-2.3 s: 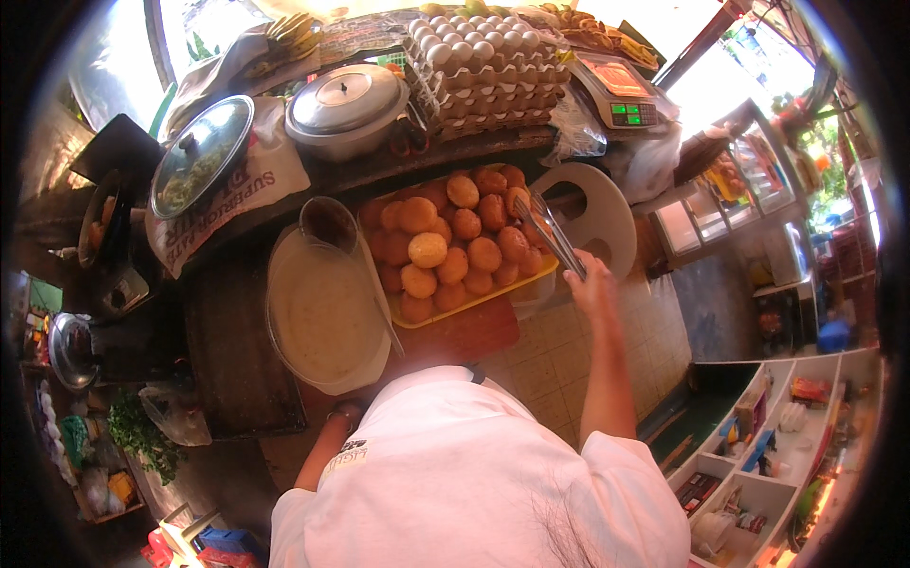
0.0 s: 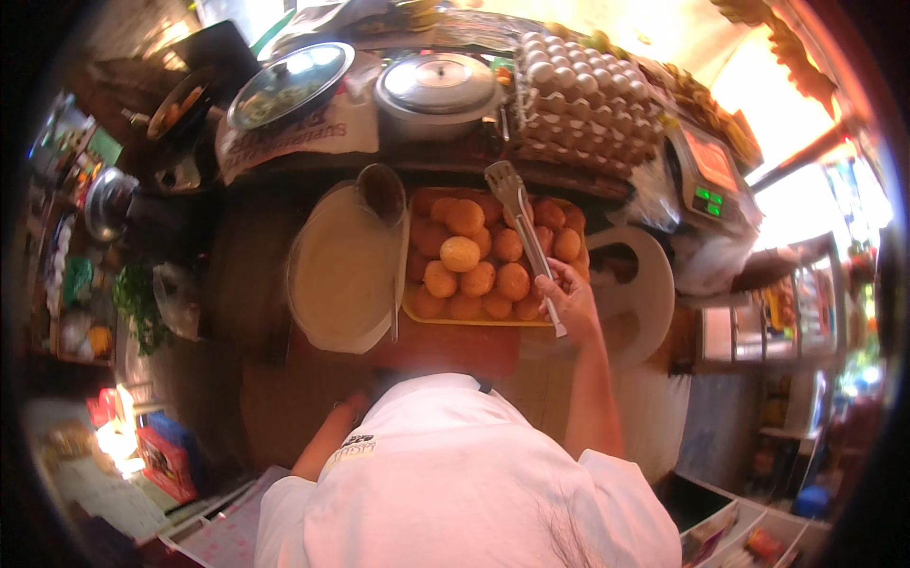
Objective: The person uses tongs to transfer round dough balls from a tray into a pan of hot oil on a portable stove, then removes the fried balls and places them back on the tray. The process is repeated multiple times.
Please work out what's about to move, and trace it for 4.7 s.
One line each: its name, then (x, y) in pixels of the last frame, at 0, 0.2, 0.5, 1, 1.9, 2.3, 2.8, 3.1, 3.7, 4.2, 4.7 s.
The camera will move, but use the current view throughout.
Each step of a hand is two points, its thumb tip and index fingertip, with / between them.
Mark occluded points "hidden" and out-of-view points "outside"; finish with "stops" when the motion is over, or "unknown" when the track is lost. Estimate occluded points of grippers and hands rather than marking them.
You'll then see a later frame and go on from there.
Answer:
metal tongs: (526, 239) (490, 241) (436, 251) (309, 331) (190, 339) (187, 310) (172, 287) (171, 289) (164, 271) (173, 265) (177, 250)
right hand: (538, 277)/(545, 261) (508, 275)/(512, 259) (460, 283)/(463, 266) (325, 357)/(337, 337) (197, 352)/(209, 346) (191, 324)/(204, 316) (173, 306)/(185, 301) (168, 308)/(184, 305) (161, 295)/(177, 283) (163, 293)/(184, 282) (167, 284)/(187, 267)

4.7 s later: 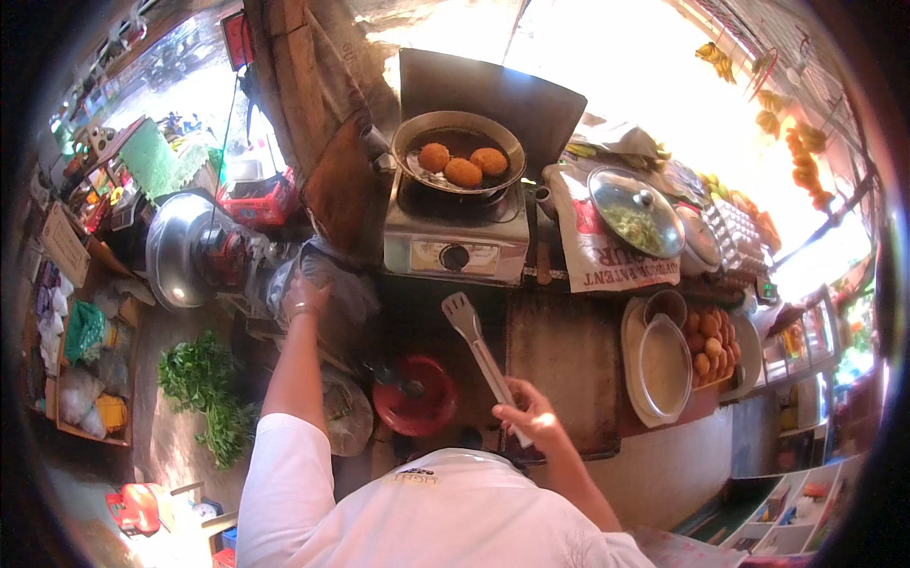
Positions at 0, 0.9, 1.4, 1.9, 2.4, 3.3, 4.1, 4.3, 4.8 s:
metal tongs: (486, 364) (482, 160) (485, 167) (509, 171) (458, 158) (470, 147) (522, 184) (573, 208) (665, 348)
fried dough ball: (462, 172) (462, 172) (468, 170) (471, 171) (481, 163) stops
left hand: (329, 287)/(297, 273) (334, 286)/(306, 276) (336, 284)/(307, 275) (337, 285)/(306, 275) (335, 285)/(306, 276) (337, 286)/(308, 276) (332, 286)/(301, 274) (335, 288)/(311, 258) (419, 391)/(408, 388)
right hand: (493, 411)/(503, 384) (526, 158)/(525, 149) (519, 175)/(521, 168) (549, 193)/(555, 186) (498, 167)/(492, 154) (511, 168)/(512, 146) (556, 219)/(562, 189) (584, 239)/(585, 231) (661, 375)/(659, 370)

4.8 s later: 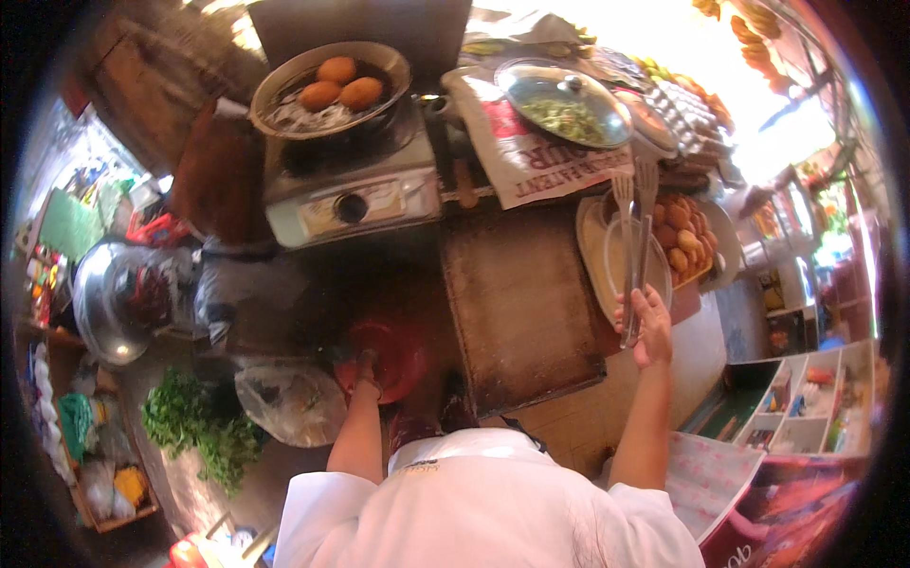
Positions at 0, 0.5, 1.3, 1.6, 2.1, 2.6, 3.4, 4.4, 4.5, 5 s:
metal tongs: (634, 256) (650, 277) (621, 289) (609, 282) (556, 254) (571, 245) (488, 150) (361, 104) (367, 106) (386, 122)
fried dough ball: (318, 95) (318, 95) (318, 95) (318, 95) (318, 95) (318, 95) (318, 95) (332, 98) (330, 88) (354, 80)
left hand: (378, 355)/(367, 354) (381, 350)/(374, 354) (376, 357)/(376, 364) (377, 354)/(377, 361) (367, 304)/(357, 307) (374, 208)/(349, 215) (240, 295)/(203, 291) (246, 293)/(218, 296) stops
right hand: (636, 290)/(632, 282) (644, 319)/(649, 310) (616, 331)/(625, 319) (605, 331)/(615, 314) (559, 309)/(569, 283) (571, 302)/(578, 279) (523, 228)/(535, 189) (406, 114)/(403, 100) (409, 124)/(408, 104) (418, 167)/(430, 141)

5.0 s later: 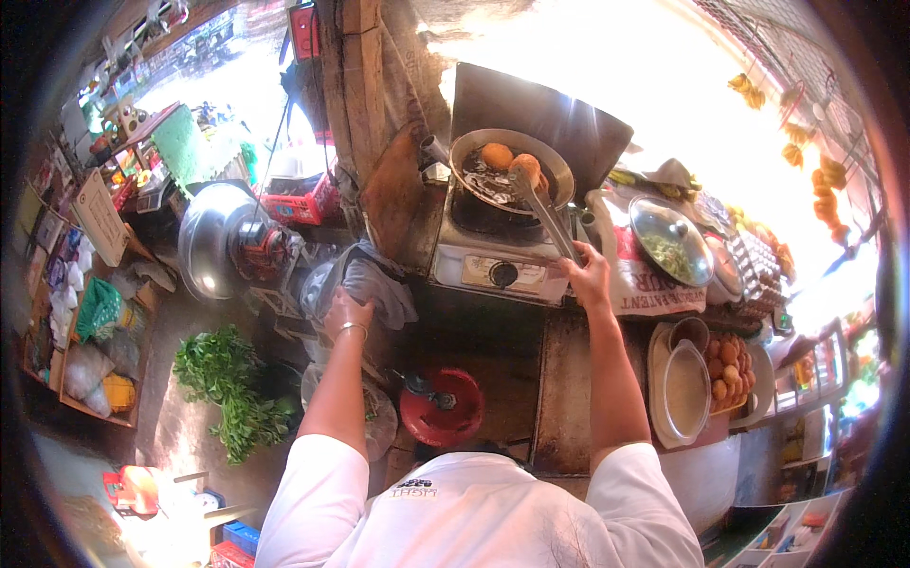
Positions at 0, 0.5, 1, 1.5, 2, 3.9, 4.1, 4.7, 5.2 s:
metal tongs: (547, 217) (543, 215) (542, 216) (542, 217) (547, 217) (508, 182) (509, 180) (554, 165) (571, 168)
fried dough ball: (496, 155) (496, 155) (496, 155) (496, 155) (496, 155) (500, 163) (499, 161) (520, 144) (532, 148)
right hand: (562, 261)/(573, 244) (556, 264)/(568, 246) (553, 263)/(564, 248) (556, 264)/(567, 247) (559, 260)/(568, 246) (542, 194)/(553, 185) (531, 185)/(549, 179) (586, 185)/(586, 164) (602, 200)/(604, 173)

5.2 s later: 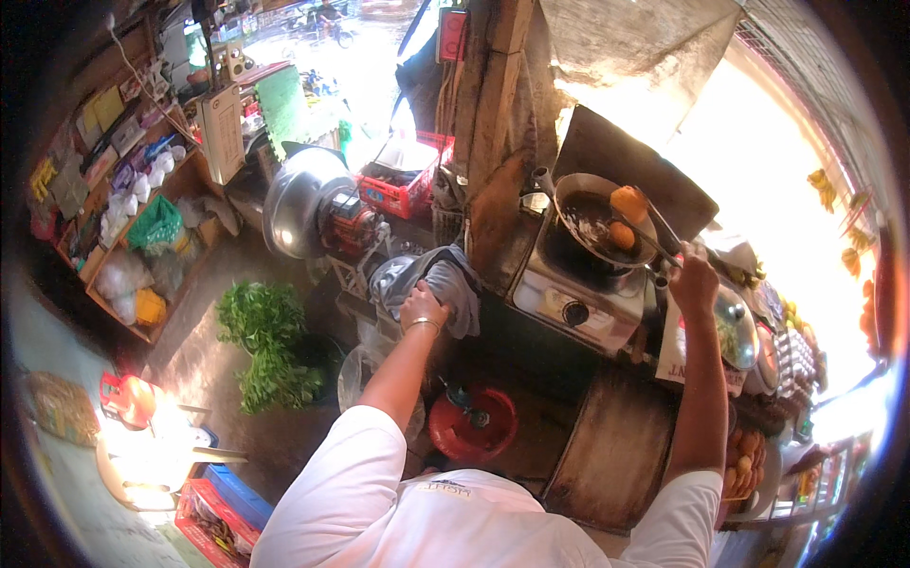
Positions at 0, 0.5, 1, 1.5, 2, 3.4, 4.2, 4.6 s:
metal tongs: (660, 231) (638, 260) (727, 437) (733, 440) (653, 259) (639, 259) (633, 255) (659, 264)
fried dough ball: (628, 203) (623, 223) (739, 399) (695, 453) stops
fried dough ball: (621, 236) (621, 236) (621, 236) (621, 236) (621, 236) (629, 230) (617, 222) (643, 226)
left hand: (447, 306)/(420, 290) (447, 306)/(419, 288) (444, 306)/(417, 288) (443, 303)/(413, 285) (443, 304)/(414, 286) (425, 335)/(406, 305) (415, 489)/(402, 484) (431, 498)/(414, 492)
right hand: (680, 268)/(687, 243) (657, 301)/(663, 291) (711, 476)/(723, 470) (711, 473)/(729, 467) (670, 301)/(680, 289) (644, 291)/(647, 294) (640, 289)/(641, 286) (664, 304)/(662, 297)

